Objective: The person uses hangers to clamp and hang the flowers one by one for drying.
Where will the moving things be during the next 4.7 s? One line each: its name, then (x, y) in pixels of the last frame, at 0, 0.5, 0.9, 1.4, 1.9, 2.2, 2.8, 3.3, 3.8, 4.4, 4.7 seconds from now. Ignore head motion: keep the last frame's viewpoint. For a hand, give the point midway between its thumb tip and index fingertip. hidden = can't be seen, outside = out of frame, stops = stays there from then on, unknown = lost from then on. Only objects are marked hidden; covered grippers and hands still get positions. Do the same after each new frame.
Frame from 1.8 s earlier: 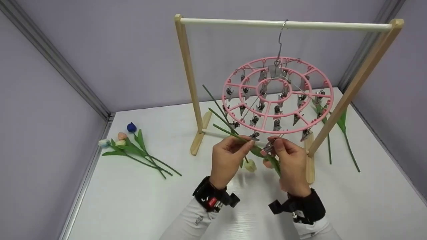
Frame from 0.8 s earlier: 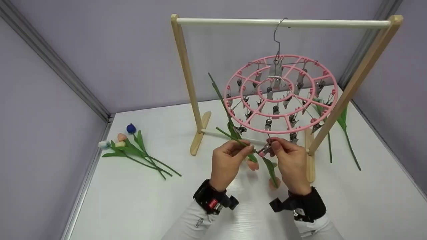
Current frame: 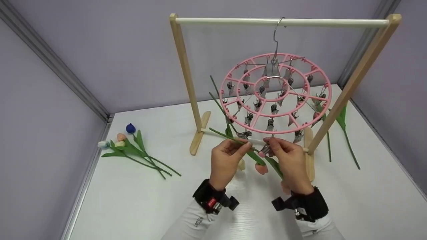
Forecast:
peach tulip: (254, 147) (248, 145) (246, 142) (244, 140) (241, 138) (241, 133) stops
left hand: (249, 143) (247, 140) (242, 137) (237, 133) (231, 133) (223, 138) (191, 167) (159, 168) (159, 170) (163, 171) (162, 161)
right hand: (268, 138) (269, 141) (271, 147) (274, 153) (275, 155) (277, 157) (278, 169) (283, 176) (291, 170) (294, 169) (297, 170)

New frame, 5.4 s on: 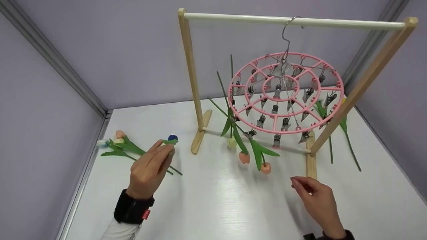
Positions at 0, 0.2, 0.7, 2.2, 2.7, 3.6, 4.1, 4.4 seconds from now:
dark blue tulip: (167, 142) (183, 159) (214, 171) (271, 182) (274, 183) (268, 177) (267, 175) (265, 174)
left hand: (173, 148) (184, 156) (210, 163) (267, 171) (267, 172) (263, 164) (260, 162) (259, 159)
right hand: (292, 178) (291, 179) (272, 181) (261, 183) (276, 139) (262, 139) stops

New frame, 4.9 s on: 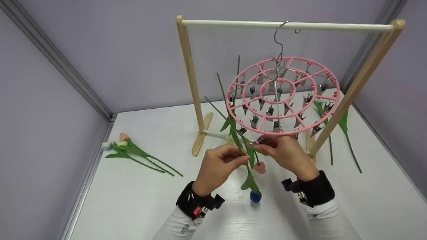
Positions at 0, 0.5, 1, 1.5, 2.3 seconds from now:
dark blue tulip: (247, 165) (246, 165) (245, 165) (245, 165) (246, 152)
left hand: (248, 156) (248, 156) (246, 156) (247, 155) (245, 142)

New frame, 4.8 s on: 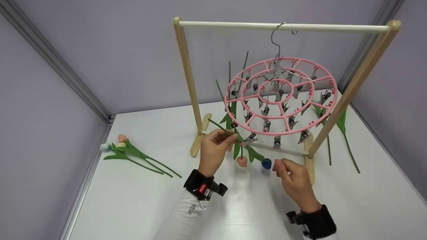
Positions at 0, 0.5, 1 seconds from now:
left hand: (235, 134) (231, 131) (211, 148)
right hand: (275, 165) (283, 167) (288, 169)

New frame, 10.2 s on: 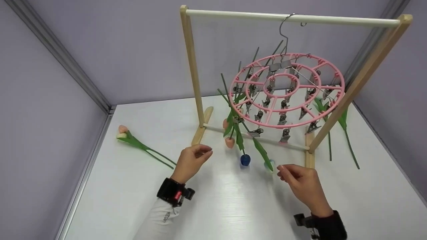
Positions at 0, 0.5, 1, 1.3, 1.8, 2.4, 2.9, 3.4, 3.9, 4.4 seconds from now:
peach tulip: (145, 149) (145, 149) (145, 149) (145, 143) (149, 140) (147, 125) (158, 133) (178, 142) (205, 144) (225, 146)
left hand: (213, 149) (181, 159) (159, 151) (160, 152) (164, 142) (161, 130) (168, 135) (193, 146) (218, 144) (235, 144)
right hand: (278, 167) (279, 173) (293, 165) (301, 163) (309, 158) (310, 161) (304, 162) (298, 163) (271, 161) (242, 161)

